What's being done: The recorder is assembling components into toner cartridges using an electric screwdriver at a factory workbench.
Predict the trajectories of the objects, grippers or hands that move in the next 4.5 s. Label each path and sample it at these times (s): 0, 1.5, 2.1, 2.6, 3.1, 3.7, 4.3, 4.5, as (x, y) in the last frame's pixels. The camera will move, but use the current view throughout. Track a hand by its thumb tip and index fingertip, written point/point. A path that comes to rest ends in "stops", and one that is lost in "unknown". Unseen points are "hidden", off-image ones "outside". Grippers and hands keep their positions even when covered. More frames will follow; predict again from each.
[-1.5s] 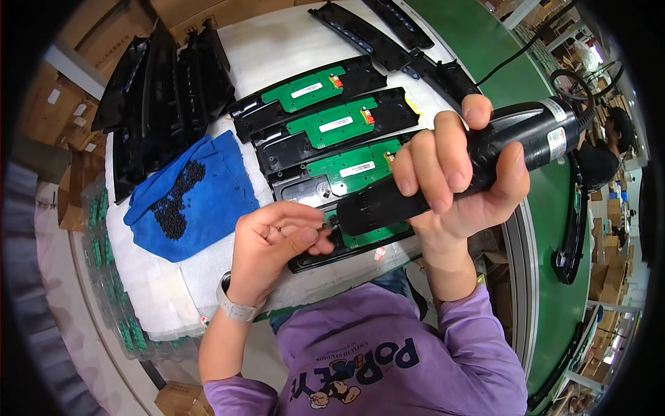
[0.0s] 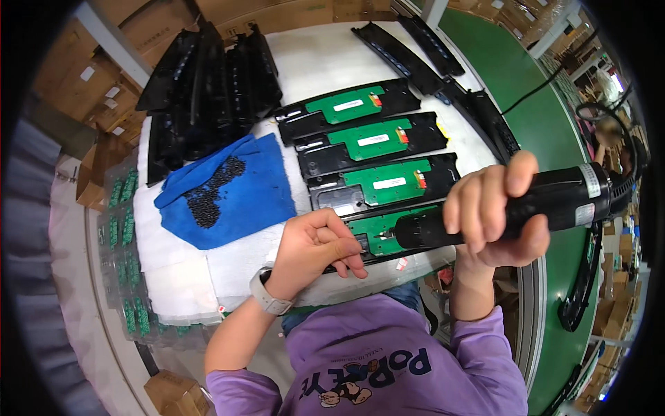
black electric screwdriver: (504, 211) (525, 204) (519, 214) (518, 207) (489, 197) (498, 201) (538, 179) (534, 175)
small black screw: hidden hidden hidden (339, 217) (358, 235) (375, 237) hidden hidden
left hand: (356, 242)/(350, 242) (224, 176)/(216, 173) (221, 171)/(215, 178) (333, 215)/(334, 208) (346, 240)/(352, 230) (351, 245)/(348, 226) (367, 274)/(373, 234) (368, 272)/(372, 235)
right hand: (543, 228)/(516, 183) (515, 220)/(501, 184) (488, 234)/(488, 203) (499, 237)/(485, 195) (533, 209)/(503, 171) (517, 185)/(491, 164) (529, 177)/(517, 158) (521, 173)/(511, 154)

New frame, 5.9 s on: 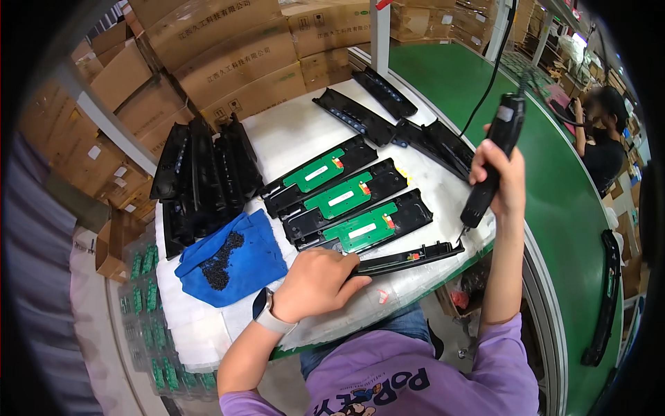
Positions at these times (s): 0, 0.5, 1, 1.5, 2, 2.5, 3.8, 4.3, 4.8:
black electric screwdriver: (494, 161) (432, 165) (449, 188) stops
black panel with green circuit board: (390, 260) (361, 244) (361, 244) (361, 244) (361, 244) (361, 244) (336, 267) (351, 278) (565, 219)
black panel with green circuit board: (362, 230) (362, 230) (362, 230) (362, 230) (362, 230) (362, 230) (329, 251) (349, 266) (568, 214)
black panel with green circuit board: (342, 199) (342, 199) (342, 199) (342, 199) (342, 199) (345, 215) (320, 243) (348, 258) (571, 210)
black panel with green circuit board: (317, 174) (317, 174) (306, 178) (315, 190) (323, 186) (327, 201) (320, 235) (352, 250) (575, 205)
left hand: (362, 285)/(348, 271) (336, 247)/(336, 243) outside/(354, 405) outside/(324, 399) (375, 287)/(388, 276) (365, 281)/(386, 266) unknown
right hand: (487, 141)/(485, 131) (442, 191)/(451, 162) (336, 167)/(317, 148) (363, 190)/(359, 176) (351, 199)/(339, 174) (358, 217)/(345, 184) (380, 274)/(337, 233) (386, 287)/(346, 234) (576, 196)/(572, 195)

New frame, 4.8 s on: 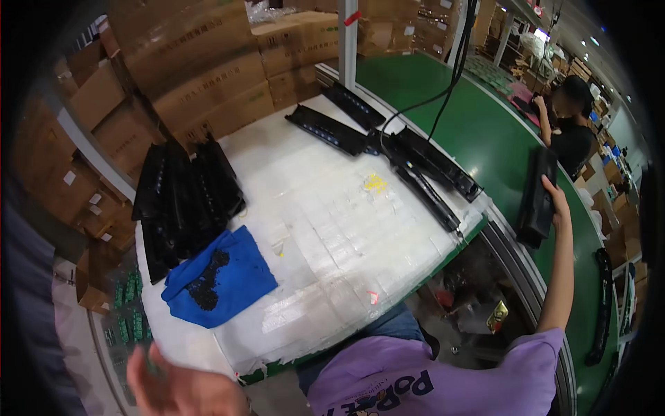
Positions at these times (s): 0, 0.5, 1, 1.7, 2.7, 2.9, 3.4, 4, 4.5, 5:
black panel with green circuit board: (536, 203) (565, 216) stops
black panel with green circuit board: (538, 198) (565, 211) stops
black panel with green circuit board: (540, 193) (567, 204) stops
black panel with green circuit board: (543, 188) (568, 198) stops
black plastic panel with buttonholes: (442, 166) (442, 166) (445, 168) (346, 287) (364, 279) (364, 277) (357, 290) (357, 290) (357, 290) (359, 283)
black plastic panel with buttonholes: (429, 155) (429, 155) (433, 154) (368, 256) (340, 247) stops
black plastic panel with buttonholes: (327, 130) (327, 130) (327, 130) (327, 130) (315, 151) (316, 214) (326, 215) (318, 219) stops
dark rubber button strip: hidden hidden hidden (383, 151) (383, 151) (383, 151) (343, 142) (339, 239) (360, 278) (361, 293)
left hand: outside/(143, 400) (247, 282)/(238, 269) (259, 287)/(259, 282) (300, 310)/(279, 276) (341, 313)/(320, 273) (338, 303)/(317, 265) (305, 249)/(298, 237) (328, 266)/(323, 239) (350, 288)/(350, 262) (346, 310)/(347, 303)
right hand: (545, 184)/(542, 185) (501, 172)/(510, 153) (453, 188)/(444, 152) (411, 273)/(379, 244) (354, 167)/(349, 160) (363, 206)/(353, 202) (344, 145)/(342, 145) (343, 247)/(332, 243) (375, 289)/(374, 287) (390, 296)/(378, 287)

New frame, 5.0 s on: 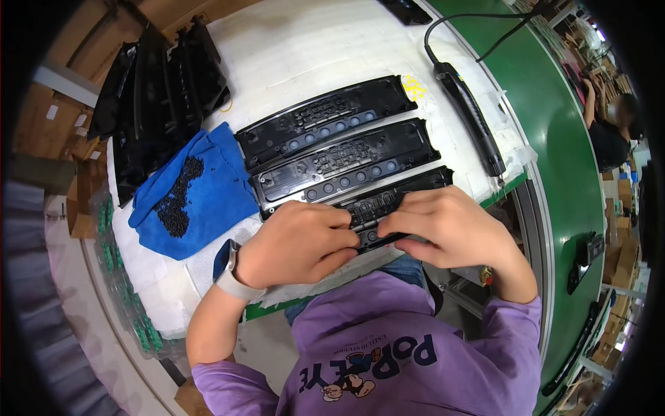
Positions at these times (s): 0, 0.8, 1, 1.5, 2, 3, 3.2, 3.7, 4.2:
black plastic panel with buttonholes: (405, 9) outside outside (328, 67) (309, 80) (297, 88) stops
green circuit boards: hidden hidden hidden hidden (122, 368) (137, 331) (140, 333) (136, 348) (190, 357)
left hand: (348, 255)/(350, 245) (342, 199)/(321, 170) (345, 201)/(326, 163) (347, 195)/(330, 148) (121, 282)/(114, 279) (143, 322)/(141, 325) (141, 321)/(136, 323) (142, 336)/(138, 338) (190, 338)/(188, 334)
right hand: (409, 247)/(397, 232) (394, 14)/(408, 2) (396, 19)/(398, 9) (383, 74)/(368, 61) (375, 80)/(366, 72) (230, 304)/(221, 303) (223, 304)/(217, 302) (215, 305)/(207, 306) (215, 303)/(210, 302)

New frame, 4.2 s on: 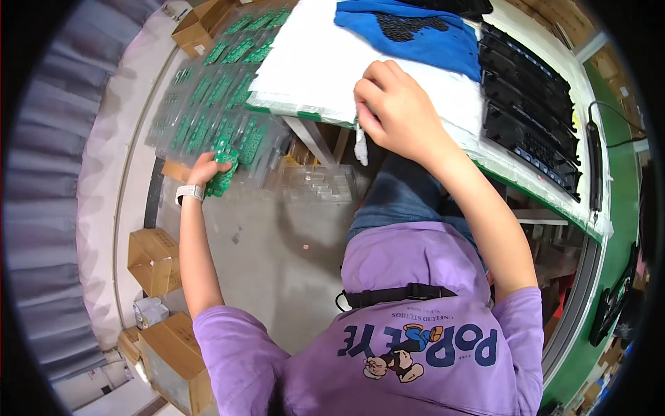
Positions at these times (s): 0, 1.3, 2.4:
green circuit boards: (221, 168) (299, 24) (277, 35)
left hand: (230, 163)/(229, 161) (319, 48)/(313, 49) (268, 59)/(261, 54)
right hand: (367, 105)/(368, 97) (378, 125)/(372, 106) (362, 122)/(360, 100)

